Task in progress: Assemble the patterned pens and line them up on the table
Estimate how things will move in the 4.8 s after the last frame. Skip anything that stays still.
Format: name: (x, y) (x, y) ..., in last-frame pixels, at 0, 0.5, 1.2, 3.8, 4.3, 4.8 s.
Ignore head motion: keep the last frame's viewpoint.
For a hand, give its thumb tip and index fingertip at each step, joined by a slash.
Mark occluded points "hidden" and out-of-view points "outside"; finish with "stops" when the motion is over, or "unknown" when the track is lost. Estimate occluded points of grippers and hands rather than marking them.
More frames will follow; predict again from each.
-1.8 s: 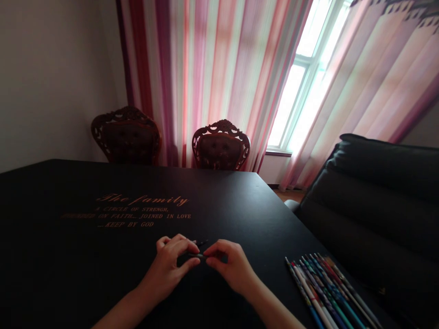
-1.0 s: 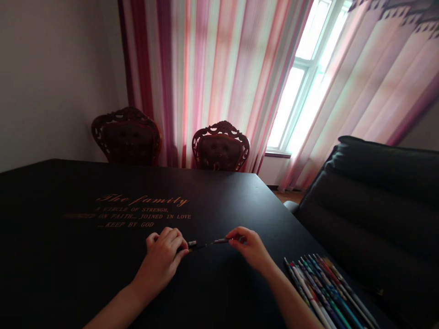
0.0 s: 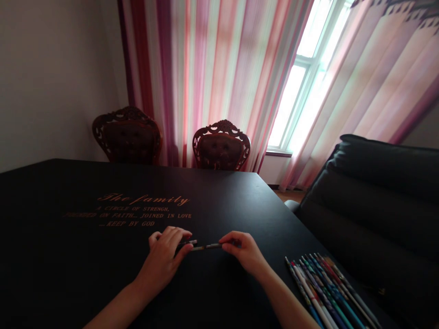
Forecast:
dark patterned pen: (209, 247) (214, 238) (206, 247) hidden hidden hidden
bunch of patterned pens: (328, 291) (328, 291) (328, 291) (328, 291) (311, 283) (289, 269)
right hand: (223, 246)/(219, 244) (233, 238)/(230, 237) (222, 237)/(222, 255) (374, 294)/(371, 289) (310, 309)/(323, 267) (306, 313)/(294, 258)

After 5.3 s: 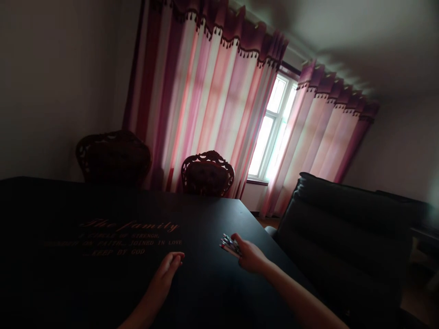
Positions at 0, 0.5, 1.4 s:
bunch of patterned pens: (230, 246) (218, 242) (196, 236)
left hand: (181, 255)/(184, 257) (178, 255)/(181, 255) (189, 275)/(193, 258)

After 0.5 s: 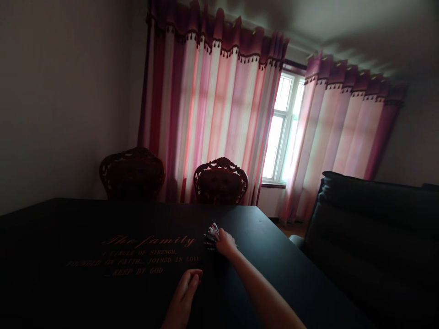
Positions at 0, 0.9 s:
bunch of patterned pens: (239, 257) (215, 250)
left hand: (198, 275)/(200, 274) (212, 298)/(213, 277)

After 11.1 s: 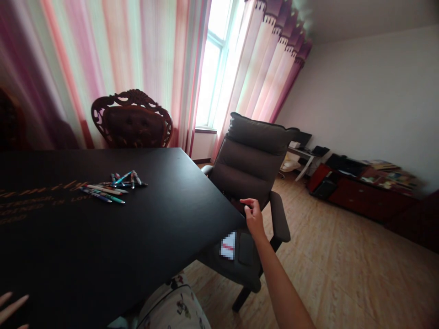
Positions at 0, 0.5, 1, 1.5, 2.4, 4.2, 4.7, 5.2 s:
white pen barrel with red band: hidden hidden hidden hidden hidden hidden (111, 217) (122, 210)
right hand: (247, 207)/(244, 200) (209, 214)/(210, 202) (189, 213)/(193, 196) (117, 207)/(118, 201) (116, 191)/(111, 195) unknown

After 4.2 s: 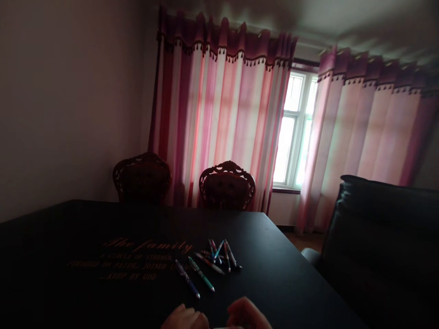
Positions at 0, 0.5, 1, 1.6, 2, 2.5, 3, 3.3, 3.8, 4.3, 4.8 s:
white pen barrel with red band: hidden (227, 324) (236, 317) (244, 322) (242, 324) outside (241, 318) (243, 325) (236, 328) outside outside
cream pen barrel: hidden outside (202, 324) outside outside outside hidden hidden hidden (175, 308) (173, 299)
black pen refill: hidden hidden (213, 324) outside outside outside outside outside outside outside outside

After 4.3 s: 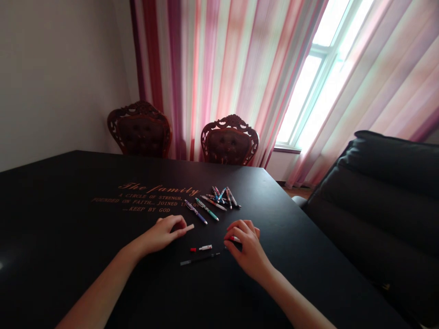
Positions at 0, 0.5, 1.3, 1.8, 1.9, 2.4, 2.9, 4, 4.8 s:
white pen barrel with red band: (235, 240) (245, 241) stops
cream pen barrel: (188, 228) (186, 223) (190, 222) (199, 228) (200, 230) (201, 228) (197, 225) (207, 237) (214, 240)
white pen clicker with clip: (203, 249) (204, 248) (205, 248) (208, 228) (210, 230) hidden hidden hidden hidden
black pen refill: (200, 259) (200, 259) (200, 259) (200, 259) (200, 259) (200, 259) (202, 252) (221, 235) (230, 225)
left hand: (190, 232)/(186, 233) (190, 224)/(190, 227) (193, 221)/(195, 227) (198, 228)/(199, 231) (198, 229)/(200, 232) (204, 230)/(204, 232) (200, 228)/(198, 229) (209, 240)/(208, 239) (219, 242)/(215, 245)
right hand: (226, 243)/(225, 242) (193, 246)/(193, 245) (207, 242)/(206, 239) (212, 229)/(211, 229) (211, 229)/(209, 231) (212, 224)/(211, 219) (214, 252)/(212, 253) (231, 229)/(229, 222) (246, 217)/(243, 214)

